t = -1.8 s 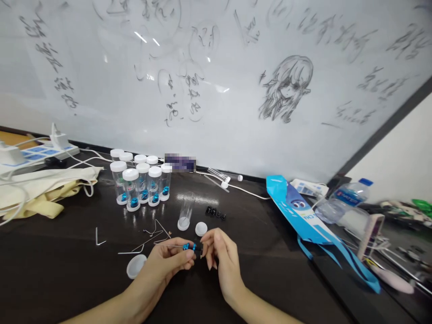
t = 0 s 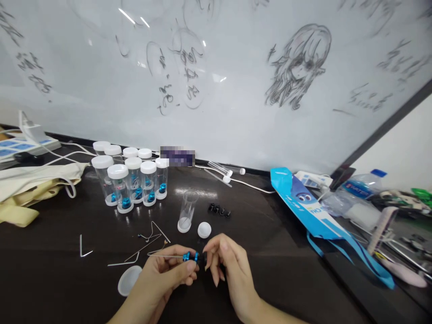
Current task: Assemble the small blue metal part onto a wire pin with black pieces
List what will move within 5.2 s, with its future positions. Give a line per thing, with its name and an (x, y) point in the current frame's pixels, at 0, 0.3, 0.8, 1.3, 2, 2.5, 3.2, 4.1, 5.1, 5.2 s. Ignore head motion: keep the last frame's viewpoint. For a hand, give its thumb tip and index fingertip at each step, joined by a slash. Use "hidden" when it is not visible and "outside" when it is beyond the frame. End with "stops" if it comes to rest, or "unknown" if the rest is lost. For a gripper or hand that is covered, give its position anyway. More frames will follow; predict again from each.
right hand: (220, 236)/(204, 254) (220, 237)/(205, 252) (209, 176)/(197, 169) (197, 169)/(186, 163) (220, 234)/(213, 227) (196, 279)/(187, 254) (202, 261)/(194, 253) (201, 257)/(195, 254) (218, 245)/(202, 249) (222, 241)/(204, 244)

